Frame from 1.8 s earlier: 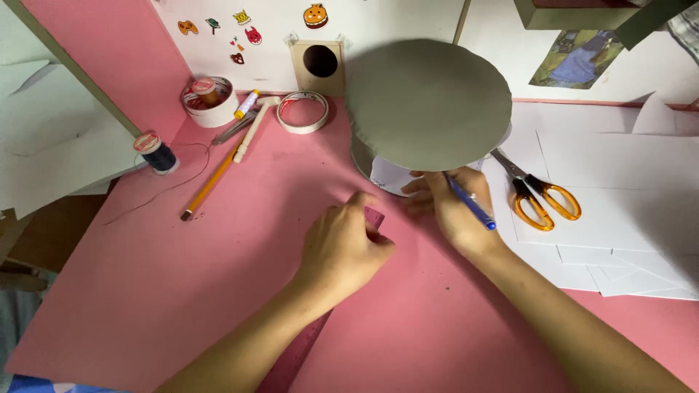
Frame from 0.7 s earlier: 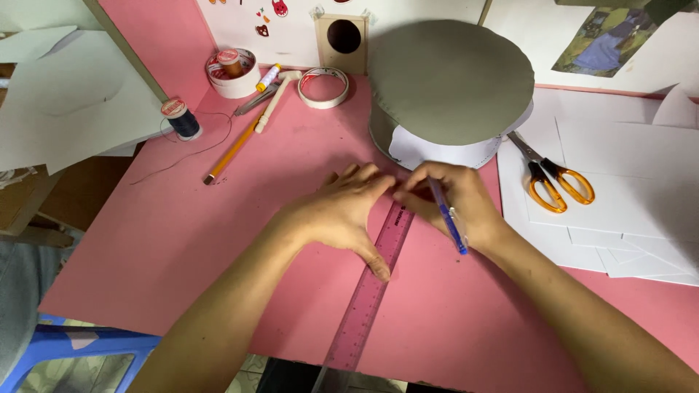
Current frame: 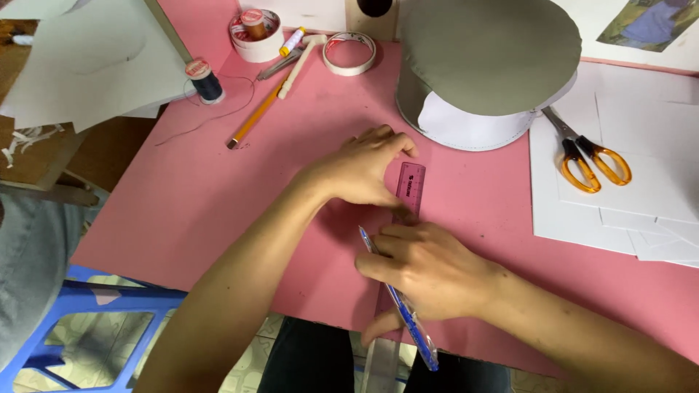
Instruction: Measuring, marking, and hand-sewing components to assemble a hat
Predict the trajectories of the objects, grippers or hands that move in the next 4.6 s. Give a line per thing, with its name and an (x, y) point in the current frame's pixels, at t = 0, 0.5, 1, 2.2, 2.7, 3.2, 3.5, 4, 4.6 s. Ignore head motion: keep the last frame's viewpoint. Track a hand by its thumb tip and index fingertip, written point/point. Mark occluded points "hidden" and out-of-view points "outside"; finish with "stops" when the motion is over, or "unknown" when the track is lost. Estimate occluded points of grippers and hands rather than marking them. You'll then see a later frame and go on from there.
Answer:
pink transparent ruler: (395, 273) (400, 253) (398, 239) (399, 206) stops
blue ballpoint pen: (401, 303) (421, 282) (539, 162) (520, 138) (516, 140) (512, 141) (509, 141) stops
left hand: (405, 215)/(412, 159) (414, 181)/(408, 138) (431, 154)/(423, 146) (435, 147)/(428, 136) stops
right hand: (363, 347)/(377, 269) (379, 309)/(388, 249) (470, 135)/(463, 156) (471, 123)/(470, 138) (465, 125)/(467, 143) (462, 130)/(464, 150) (453, 128)/(461, 147) stops

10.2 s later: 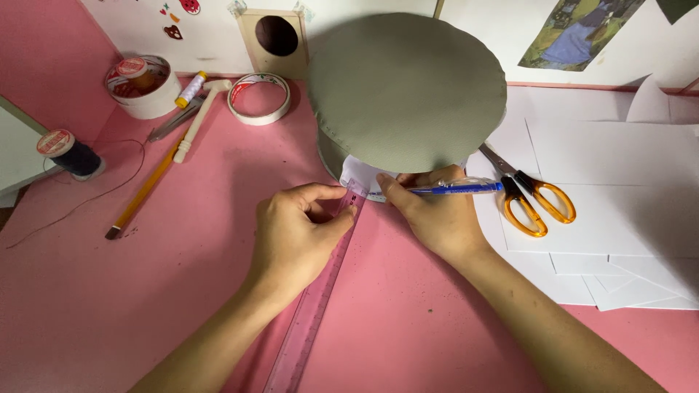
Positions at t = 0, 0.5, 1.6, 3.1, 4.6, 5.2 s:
pink transparent ruler: (317, 297) (316, 298) (317, 298) (302, 298) (298, 299) (299, 289)
blue ballpoint pen: (439, 190) (439, 190) (438, 191) (436, 187) (433, 187) (456, 192)
left hand: (353, 212)/(345, 193) (356, 214)/(345, 196) (355, 213)/(346, 196) (334, 214)/(326, 210) (325, 213)/(322, 213) (328, 212)/(321, 206)

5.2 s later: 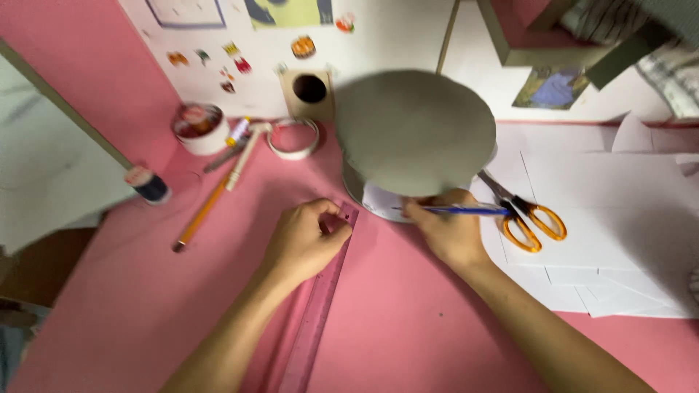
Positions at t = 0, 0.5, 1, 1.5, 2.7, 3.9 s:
blue ballpoint pen: (455, 210) (311, 313) (325, 207) (262, 185) (264, 229) (264, 229)
olive hat with white paper band: (415, 142) (415, 142) (415, 142) (415, 142) (381, 142) (350, 107)
left hand: (350, 227)/(343, 222) (241, 204)/(242, 189) outside/(370, 371) (378, 390)/(351, 367) (358, 185)/(344, 137) (301, 156)/(283, 104)
right hand: (395, 200)/(405, 213) (310, 311)/(319, 279) (335, 195)/(349, 206) (271, 200)/(283, 206) (501, 170)/(500, 149) (479, 184)/(476, 175)

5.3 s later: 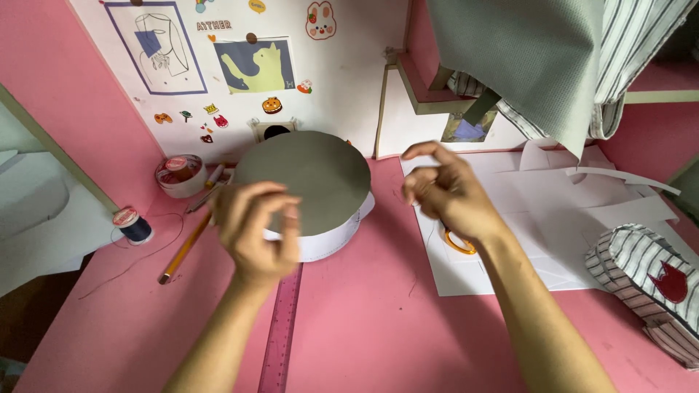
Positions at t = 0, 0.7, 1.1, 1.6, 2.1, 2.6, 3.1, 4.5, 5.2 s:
long reddish thread: hidden (352, 255) (338, 251) (317, 268) (311, 283) (322, 296) stops
left hand: (289, 205)/(294, 206) (310, 272)/(317, 272) (239, 271)/(247, 260) (235, 278)/(245, 254) (231, 288)/(221, 257) (243, 312)/(245, 285) (241, 292)/(238, 270) (240, 296)/(244, 279) (229, 255)/(231, 246)
right hand: (408, 180)/(404, 157) (394, 238)/(382, 231) (376, 235)/(373, 223) (380, 236)/(370, 233) (393, 245)/(377, 228) (423, 289)/(417, 289) (425, 212)/(427, 206) (450, 173)/(442, 168) (413, 218)/(412, 211)

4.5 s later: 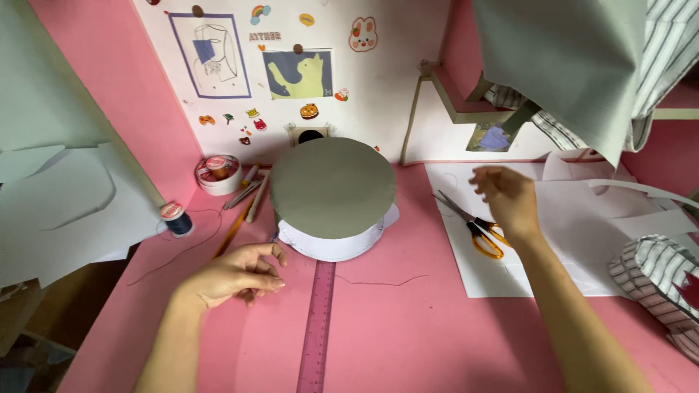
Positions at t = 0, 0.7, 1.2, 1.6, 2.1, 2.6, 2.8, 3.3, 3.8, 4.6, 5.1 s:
long reddish thread: (355, 282) (355, 282) (355, 282) (355, 282) (355, 282) (355, 282) (355, 282) (355, 282) (355, 282) (358, 289) (313, 284)
thin orange-pink thread: (450, 179) (450, 179) (453, 183) (395, 249) (411, 244) (411, 221) (394, 229) (349, 246) hidden hidden hidden
left hand: (283, 288)/(284, 272) (275, 248)/(278, 239) (374, 238)/(379, 241) (393, 254)/(395, 236) (392, 252)/(397, 260) (314, 270)/(321, 273) (295, 270)/(291, 261) (283, 252)/(290, 251) (299, 272)/(309, 263) (302, 293)/(302, 285) (275, 251)/(271, 254)
right hand: (482, 180)/(474, 175) (445, 221)/(444, 214) (456, 214)/(455, 212) (393, 252)/(389, 251) (420, 233)/(414, 236) (434, 214)/(428, 219) (410, 221)/(406, 222) (402, 228)/(403, 223) (469, 188)/(464, 186) (426, 290)/(416, 275) (420, 252)/(416, 253)

